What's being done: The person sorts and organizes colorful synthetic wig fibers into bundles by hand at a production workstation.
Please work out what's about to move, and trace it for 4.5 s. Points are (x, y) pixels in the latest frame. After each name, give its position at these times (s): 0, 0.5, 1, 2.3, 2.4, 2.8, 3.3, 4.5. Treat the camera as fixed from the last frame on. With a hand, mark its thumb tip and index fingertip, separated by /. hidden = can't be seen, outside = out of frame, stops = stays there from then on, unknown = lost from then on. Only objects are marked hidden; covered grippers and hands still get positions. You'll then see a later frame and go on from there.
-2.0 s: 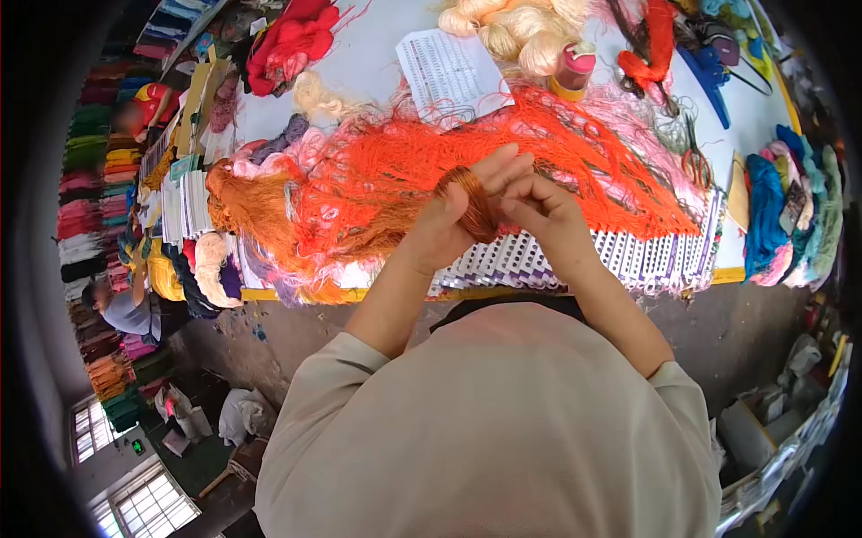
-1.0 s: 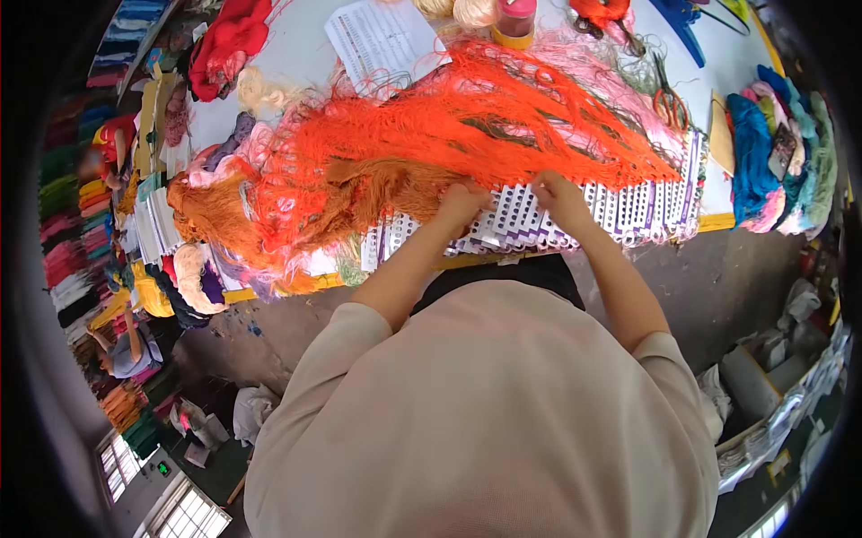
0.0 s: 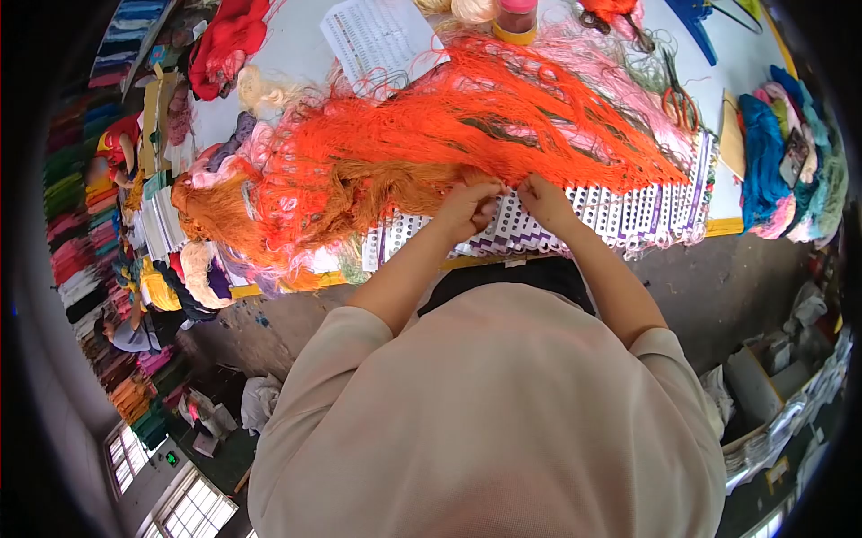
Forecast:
brown fiber bundle: (397, 188) (394, 191) (292, 202) (356, 203) (369, 195) (419, 177) (429, 173) (372, 156)
left hand: (495, 188)/(501, 189) (482, 182)/(476, 198) (267, 174)/(296, 166) (303, 171)/(317, 163) (410, 172)/(421, 172) (519, 198)/(508, 194) (529, 193)/(528, 197) (321, 134)/(331, 141)
right hand: (522, 193)/(524, 193) (517, 210)/(523, 194) (504, 202)/(513, 192) (778, 264)/(773, 268) (715, 204)/(713, 193) (537, 191)/(537, 191) (532, 190)/(537, 190) (522, 208)/(530, 195)

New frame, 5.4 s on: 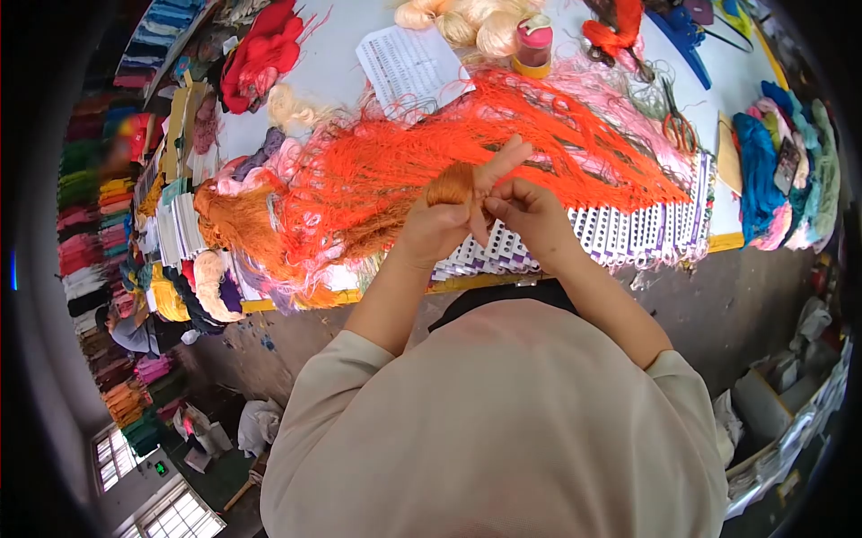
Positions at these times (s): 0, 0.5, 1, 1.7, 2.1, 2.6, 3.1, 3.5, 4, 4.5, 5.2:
brown fiber bundle: (438, 195) (439, 194) (414, 201) (434, 197) (406, 196) (455, 204) (467, 200) (474, 192) (452, 172) (425, 128) (393, 168)
left hand: (464, 212)/(484, 236) (409, 163)/(427, 182) (475, 191)/(482, 191) (476, 180)/(478, 176) (382, 165)/(389, 171) (550, 219)/(543, 220) (553, 209)/(553, 211) (560, 206)/(565, 203) (425, 153)/(430, 160) (405, 135)/(466, 148) (389, 184)/(446, 227)
right hand: (490, 201)/(489, 204) (617, 175)/(611, 181) (697, 210)/(690, 206) (724, 251)/(719, 255) (807, 281)/(805, 280) (570, 209)/(570, 208) (563, 207)/(565, 208) (563, 210)/(563, 206) (555, 219)/(555, 206) (547, 209)/(549, 203) (485, 192)/(490, 189)

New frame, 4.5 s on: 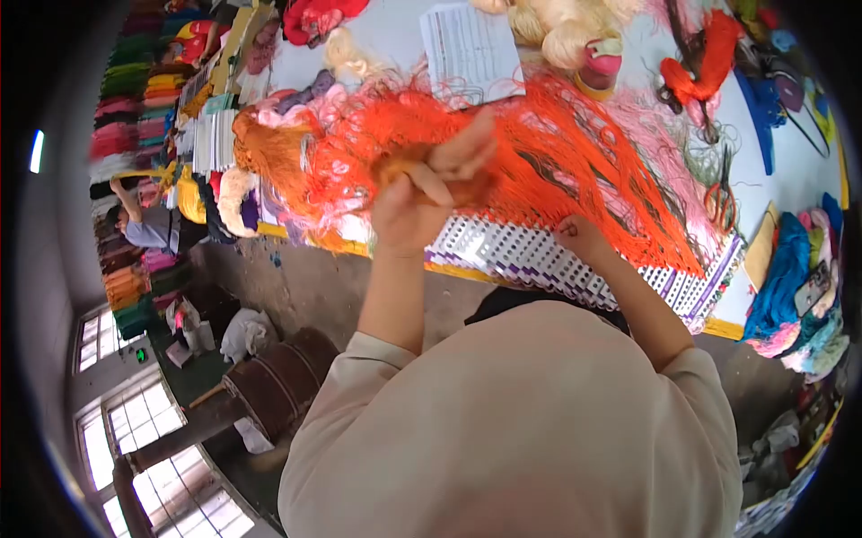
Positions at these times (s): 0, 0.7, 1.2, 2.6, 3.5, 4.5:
brown fiber bundle: (411, 172) (372, 206) (429, 221) (460, 194) (476, 201) (455, 175)
left hand: (390, 176)/(445, 200) (365, 219)/(406, 268) (430, 185)/(478, 194) (560, 243)/(559, 247) (571, 238)/(576, 243) (431, 120)/(445, 121)
right hand: (556, 236)/(560, 230) (470, 228)/(476, 226) (522, 240)/(520, 240) (580, 243)/(582, 242) (581, 249)/(582, 246) (568, 255)/(577, 245)

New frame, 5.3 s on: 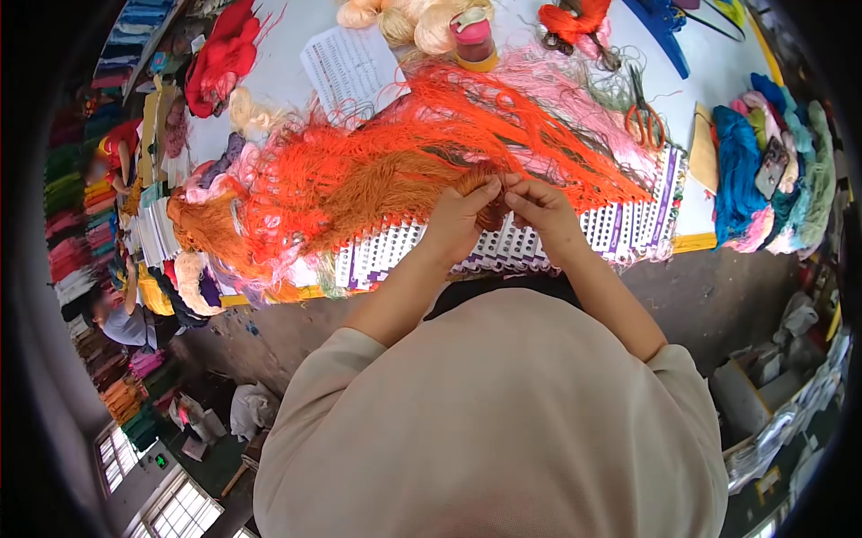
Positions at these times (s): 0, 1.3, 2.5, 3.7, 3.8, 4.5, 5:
brown fiber bundle: (411, 188) (335, 204) (415, 198) (417, 196) (417, 196) (418, 196) (404, 191)
left hand: (497, 182)/(512, 180) (274, 212)/(272, 216) (516, 215)/(516, 219) (518, 221)/(526, 219) (520, 217)/(527, 215) (528, 221)/(530, 221) (432, 160)/(437, 173)
right hand: (511, 197)/(504, 197) (768, 247)/(767, 256) (524, 214)/(528, 212) (522, 211)/(522, 212) (524, 209)/(523, 210) (528, 203)/(526, 206) (519, 225)/(524, 212)

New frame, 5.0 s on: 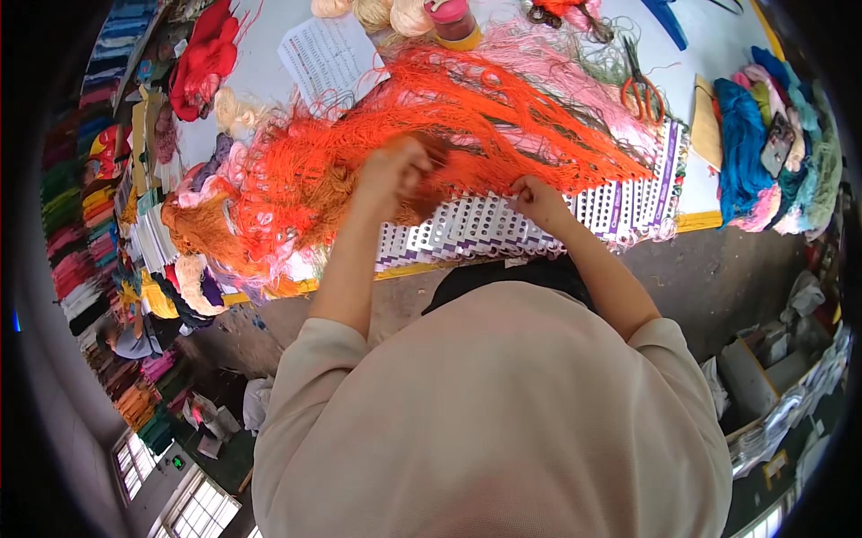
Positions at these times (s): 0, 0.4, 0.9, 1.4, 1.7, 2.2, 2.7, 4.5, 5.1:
brown fiber bundle: (384, 182) (358, 174) (395, 178) (402, 177) (401, 175) (399, 176) (390, 176) (323, 193) (408, 187)
left hand: (411, 147)/(418, 160) (420, 175)/(427, 184) (495, 205)/(495, 217) (497, 200)/(495, 215) (497, 197)/(493, 214) (495, 196)/(492, 212) (491, 197)/(490, 214) (252, 204)/(261, 198) (520, 197)/(518, 204)
right hand: (511, 208)/(517, 194) (537, 203)/(538, 204) (593, 146)/(594, 138) (595, 167)/(598, 165) (612, 153)/(611, 158) (592, 194)/(592, 199) (587, 192)/(593, 201) (778, 208)/(771, 206) (533, 195)/(534, 193)

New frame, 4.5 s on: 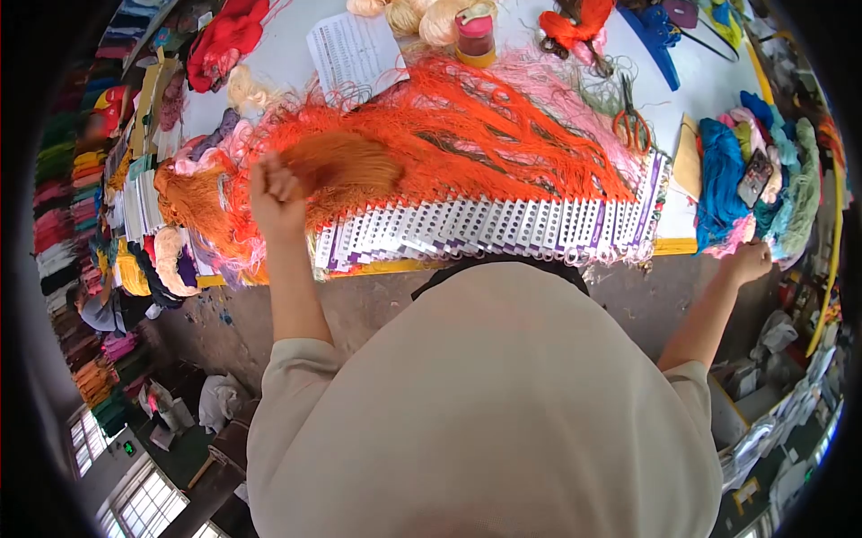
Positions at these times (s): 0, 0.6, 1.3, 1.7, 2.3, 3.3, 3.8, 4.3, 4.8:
brown fiber bundle: (337, 164) (411, 179) (408, 179) (421, 176) (403, 159) (426, 171) (426, 172) (421, 158) (410, 167)
left hand: (266, 161)/(277, 156) (513, 203)/(510, 209) (499, 195)/(500, 197) (510, 191)/(518, 194) (373, 126)/(377, 132) (521, 158)/(539, 162) (514, 156)/(533, 159) (384, 120)/(394, 120) (485, 182)/(489, 187)
right hand: (750, 227)/(745, 225) (525, 202)/(526, 200) (527, 202)/(527, 202) (524, 203)/(527, 203) (521, 221)/(526, 208) (526, 178)/(521, 176) (532, 176)/(527, 176) (660, 185)/(654, 186) (625, 200)/(622, 196)

